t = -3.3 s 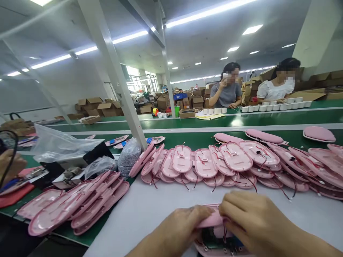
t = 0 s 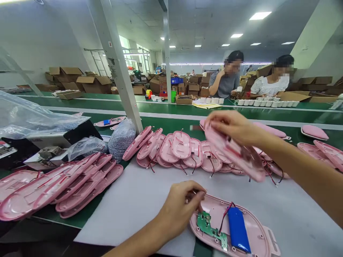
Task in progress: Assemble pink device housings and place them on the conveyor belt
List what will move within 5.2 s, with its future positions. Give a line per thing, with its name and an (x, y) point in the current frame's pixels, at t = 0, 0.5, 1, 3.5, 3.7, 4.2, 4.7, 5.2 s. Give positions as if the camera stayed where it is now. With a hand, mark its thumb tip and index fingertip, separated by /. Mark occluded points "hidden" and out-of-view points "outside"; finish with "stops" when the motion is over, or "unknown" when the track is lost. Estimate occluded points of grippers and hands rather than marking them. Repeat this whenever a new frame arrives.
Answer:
pink base shell with battery and circuit board: (233, 228) (240, 236) stops
pink cover shell with wires: (234, 150) (239, 199) (230, 195) (224, 191) (219, 195) (217, 194) (218, 195) (221, 196)
left hand: (205, 196)/(208, 199) (224, 215)/(224, 218) (214, 193)/(205, 184) (209, 190)/(207, 177) (208, 194)/(208, 177) (206, 195)/(209, 178) (206, 195)/(212, 179) (205, 197)/(206, 183)
right hand: (209, 125)/(205, 129) (223, 180)/(213, 172) (217, 178)/(208, 176) (258, 195)/(255, 195) (210, 185)/(212, 189) (211, 184)/(214, 185) (211, 184)/(214, 187) (210, 182)/(222, 176)

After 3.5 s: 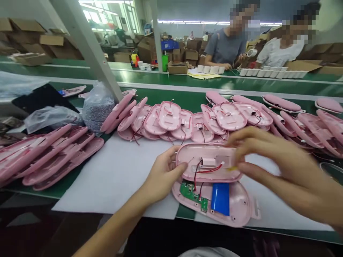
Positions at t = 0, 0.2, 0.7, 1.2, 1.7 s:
left hand: (193, 162)/(193, 149) (192, 166)/(193, 149) (189, 168)/(194, 150) stops
right hand: (246, 166)/(243, 166) (194, 158)/(196, 162) (196, 156)/(199, 158) (196, 157)/(200, 159) (195, 154)/(210, 148)

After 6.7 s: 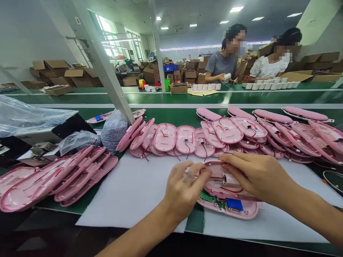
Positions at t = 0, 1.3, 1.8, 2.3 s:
pink cover shell with wires: (228, 180) (217, 168) stops
left hand: (205, 176)/(211, 173) (205, 168)/(199, 161) unknown
right hand: (228, 165)/(223, 162) (240, 152)/(240, 145) outside outside

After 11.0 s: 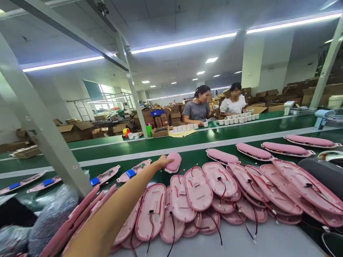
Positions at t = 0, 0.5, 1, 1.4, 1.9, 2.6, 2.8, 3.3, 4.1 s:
pink cover shell with wires: (173, 162) (173, 170) stops
pink base shell with battery and circuit board: (134, 171) (137, 170) (155, 222) outside outside outside outside outside outside
pink cover shell with wires: (151, 211) (151, 211) (151, 211) (151, 211) (145, 203) outside outside outside outside
left hand: (177, 152)/(172, 155) (149, 147)/(146, 148) (155, 204)/(155, 195) (145, 214)/(145, 206) (153, 188)/(154, 178) outside outside outside outside

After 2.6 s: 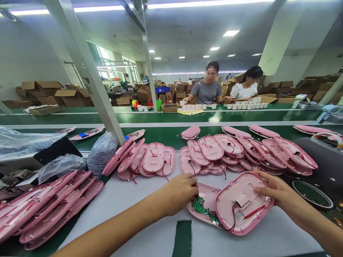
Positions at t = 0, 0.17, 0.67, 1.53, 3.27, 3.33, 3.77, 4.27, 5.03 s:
pink base shell with battery and circuit board: (210, 206) (206, 207) (218, 216) (218, 216) (218, 216) (218, 216) (218, 216) (218, 216) hidden
pink cover shell with wires: (244, 203) (244, 210) (230, 177) (224, 187) (215, 185) (215, 186) (212, 190) (211, 189) (203, 194)
left hand: (194, 198)/(195, 200) (191, 192)/(197, 195) (191, 189)/(191, 190) (201, 185)/(191, 176) (204, 181)/(201, 181) (204, 183)/(201, 180) (201, 188)/(203, 184) (199, 191)/(202, 187) (200, 203)/(195, 200)
right hand: (252, 187)/(246, 177) (245, 185)/(243, 185) (240, 161)/(239, 161) (235, 173)/(236, 170) unknown

